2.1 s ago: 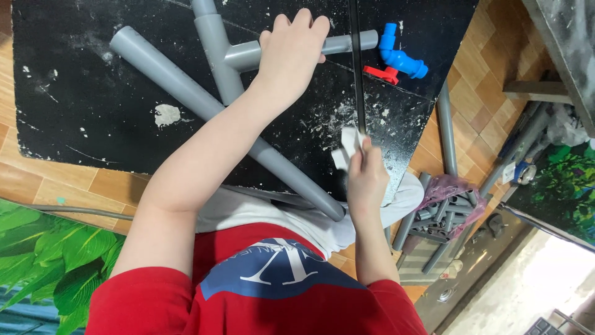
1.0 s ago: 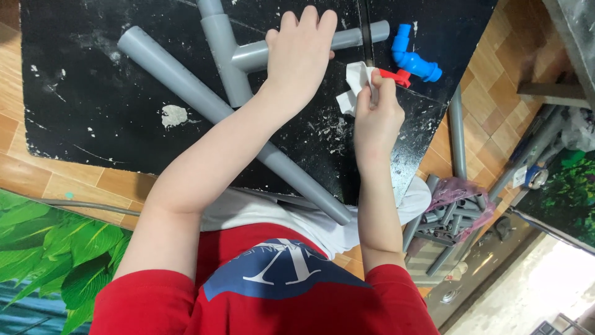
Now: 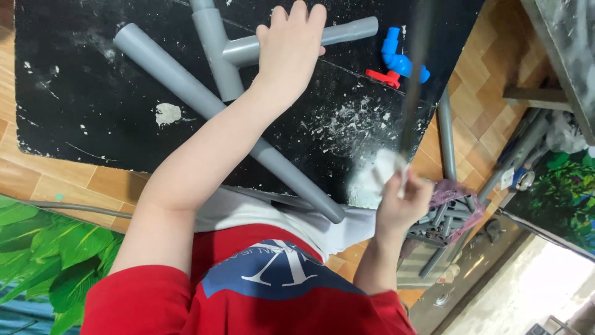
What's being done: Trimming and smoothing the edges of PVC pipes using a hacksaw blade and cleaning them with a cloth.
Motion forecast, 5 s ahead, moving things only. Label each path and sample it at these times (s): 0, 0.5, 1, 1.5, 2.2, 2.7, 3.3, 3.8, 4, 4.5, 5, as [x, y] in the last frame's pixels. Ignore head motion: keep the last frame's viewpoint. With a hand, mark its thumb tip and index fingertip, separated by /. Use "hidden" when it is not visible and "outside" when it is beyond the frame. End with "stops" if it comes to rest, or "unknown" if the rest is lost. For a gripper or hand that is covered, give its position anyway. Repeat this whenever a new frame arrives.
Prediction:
hacksaw blade with white cloth grip: [412, 102] [363, 45] [360, 46] [358, 46] [360, 96] [360, 29] [361, 40] [358, 35] [357, 37] [357, 61] [412, 34]
left hand: [317, 46]/[315, 15] [315, 49]/[312, 23] [315, 48]/[316, 20] [314, 45]/[317, 26] [316, 44]/[319, 23] [316, 52]/[318, 26] [318, 51]/[321, 24] [319, 49]/[321, 27] [319, 47]/[323, 26] [318, 42]/[324, 23] [323, 57]/[321, 25]
right hand: [396, 177]/[404, 173] [367, 94]/[375, 82] [364, 94]/[372, 82] [359, 97]/[364, 87] [365, 167]/[372, 160] [363, 80]/[375, 64] [362, 82]/[371, 67] [357, 83]/[362, 72] [356, 85]/[360, 75] [354, 126]/[358, 118] [396, 98]/[407, 87]

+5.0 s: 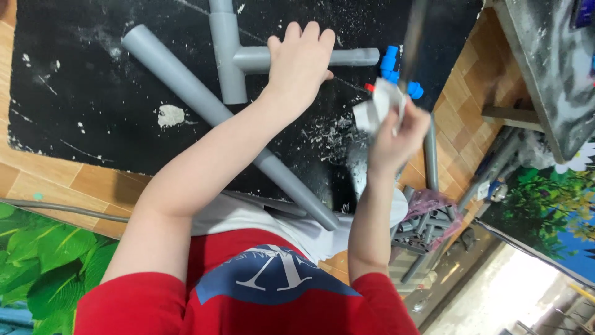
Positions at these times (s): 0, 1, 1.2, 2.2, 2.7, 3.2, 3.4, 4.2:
hacksaw blade with white cloth grip: [409, 56] [361, 58] [361, 56] [443, 91] [369, 64] [361, 59] [363, 58] [361, 83]
left hand: [323, 70]/[324, 40] [324, 66]/[326, 41] [323, 65]/[326, 41] [325, 62]/[326, 40] [332, 62]/[331, 46] [327, 63]/[332, 43] [327, 64]/[332, 44] [330, 54]/[332, 39]
right hand: [391, 115]/[403, 105] [361, 103]/[369, 91] [360, 101]/[366, 92] [406, 152]/[422, 149] [368, 104]/[378, 93] [365, 104]/[372, 93] [364, 107]/[367, 98] [359, 158]/[364, 147]

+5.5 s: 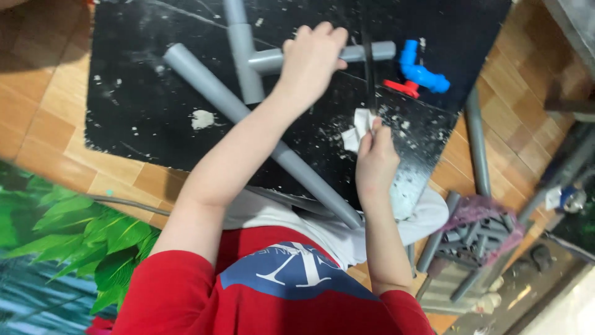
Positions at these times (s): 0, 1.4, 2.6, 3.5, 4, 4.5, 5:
hacksaw blade with white cloth grip: [369, 67] [364, 63] [373, 68] outside outside outside outside
left hand: [337, 63]/[336, 47] [338, 63]/[334, 50] [342, 55]/[336, 40] [322, 130]/[314, 129] [46, 27]/outside outside outside
right hand: [370, 137]/[375, 129] [365, 113]/[371, 97] [378, 135]/[383, 124] [383, 77]/[390, 64] [382, 72]/[391, 59] [376, 64]/[383, 55] [375, 66]/[381, 55]

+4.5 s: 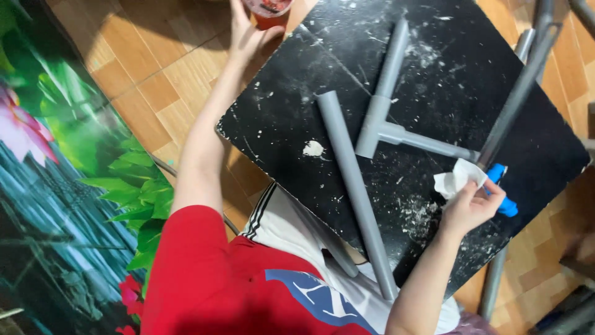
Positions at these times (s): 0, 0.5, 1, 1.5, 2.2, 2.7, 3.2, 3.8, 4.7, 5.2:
hacksaw blade with white cloth grip: [515, 102] [517, 101] [519, 103] [511, 113] [503, 140] [495, 157] [491, 165] [485, 172] [483, 180] [468, 191]
plastic cup of red iced drink: [270, 11] [275, 10] [218, 31] [84, 103] outside outside outside outside outside outside
left hand: [285, 31]/outside [291, 2]/[274, 2] [237, 44]/[187, 13] [143, 113]/[29, 59] outside/[400, 311] outside outside outside outside outside
right hand: [472, 186]/[483, 182] [469, 186]/[480, 180] [473, 191]/[485, 186] [472, 196]/[482, 191] [475, 200]/[485, 196] stops

